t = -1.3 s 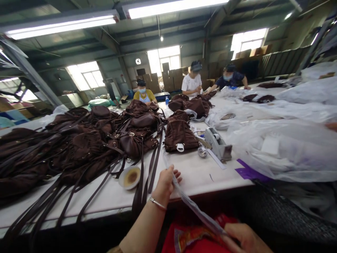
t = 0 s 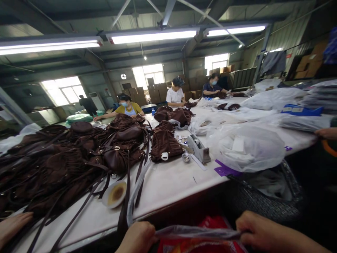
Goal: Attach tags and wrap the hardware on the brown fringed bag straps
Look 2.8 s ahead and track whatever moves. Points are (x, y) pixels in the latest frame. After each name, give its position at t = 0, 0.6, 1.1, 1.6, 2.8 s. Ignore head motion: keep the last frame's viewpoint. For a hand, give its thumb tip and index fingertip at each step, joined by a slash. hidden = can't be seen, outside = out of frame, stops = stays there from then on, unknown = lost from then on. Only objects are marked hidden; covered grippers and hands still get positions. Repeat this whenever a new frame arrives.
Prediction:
bag strap in translucent white sleeve: (179, 231) (177, 220) (183, 196) (185, 189) (181, 180)
right hand: (244, 240)/(247, 246) (207, 210)/(208, 211) (191, 188)/(186, 187) (185, 173)/(179, 173) (185, 178)/(175, 176)

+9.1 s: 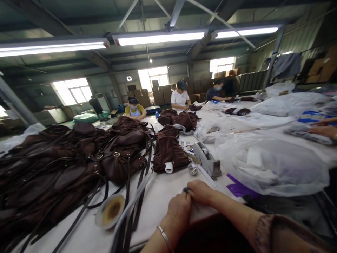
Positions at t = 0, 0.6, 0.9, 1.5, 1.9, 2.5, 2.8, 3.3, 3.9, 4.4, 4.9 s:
bag strap in translucent white sleeve: (186, 191) (184, 191) (184, 195) (187, 199) (184, 195) (184, 203) (181, 195) (182, 197) (183, 198) (185, 202) (183, 205)
right hand: (190, 191)/(190, 193) (188, 194)/(188, 192) (189, 195)/(187, 193) (189, 195)/(189, 194) (188, 193)/(189, 195) (184, 198)/(185, 197) (182, 193)/(185, 192) (183, 195)/(184, 194) (183, 194)/(185, 192) (183, 198)/(184, 197) (182, 200)/(183, 199)

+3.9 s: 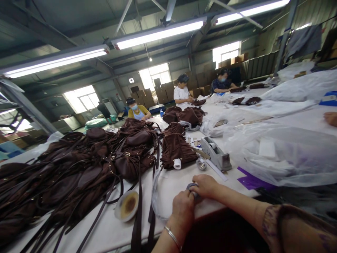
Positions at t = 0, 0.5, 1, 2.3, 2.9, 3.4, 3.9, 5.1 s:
bag strap in translucent white sleeve: (194, 190) (195, 194) (194, 197) (186, 196) (186, 196) (188, 197) (189, 188) (187, 194)
left hand: (193, 199)/(194, 197) (195, 204)/(195, 202) (190, 204)/(190, 200) (177, 199)/(180, 195) (159, 170)/(162, 171) (188, 206)/(189, 197) (187, 195)/(189, 195) (184, 203)/(188, 200)
right hand: (193, 187)/(195, 186) (193, 191)/(194, 190) (193, 193)/(194, 192) (187, 190)/(187, 188) (187, 190)/(187, 188) (186, 192)/(186, 190) (189, 185)/(190, 183) unknown

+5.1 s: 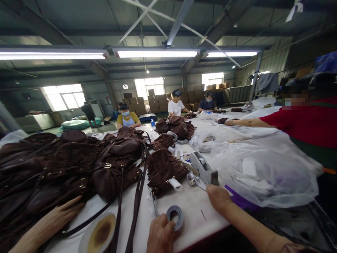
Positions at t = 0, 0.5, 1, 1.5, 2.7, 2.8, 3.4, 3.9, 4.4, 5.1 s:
bag strap in translucent white sleeve: (174, 218) (174, 218) (174, 218) (174, 217) (159, 211) (166, 212) (177, 212) (172, 212) (171, 216) (176, 231)
piece of brown tape: hidden (214, 177) (214, 176) (214, 177) (168, 215) (173, 215) (171, 210) (166, 208) (175, 230) (175, 219)
left hand: (170, 230)/(175, 226) (170, 231)/(175, 229) (170, 229)/(176, 229) (173, 228)/(176, 227) (162, 218)/(161, 229) (165, 219)/(164, 230) (175, 224)/(177, 226) (174, 220)/(176, 223) (174, 223)/(173, 232) (177, 234)/(181, 237)

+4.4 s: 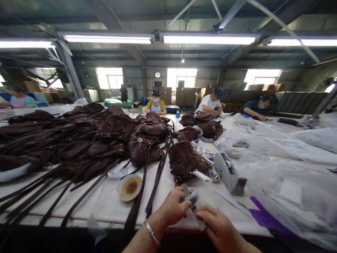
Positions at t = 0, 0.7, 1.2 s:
bag strap in translucent white sleeve: (192, 197) (194, 210) (193, 212)
piece of brown tape: (194, 209) (194, 201) hidden
left hand: (194, 203)/(191, 210) (195, 213)/(197, 217) (196, 213)/(189, 219)
right hand: (202, 225)/(194, 217) (193, 203)/(192, 198) (195, 211)/(198, 217)

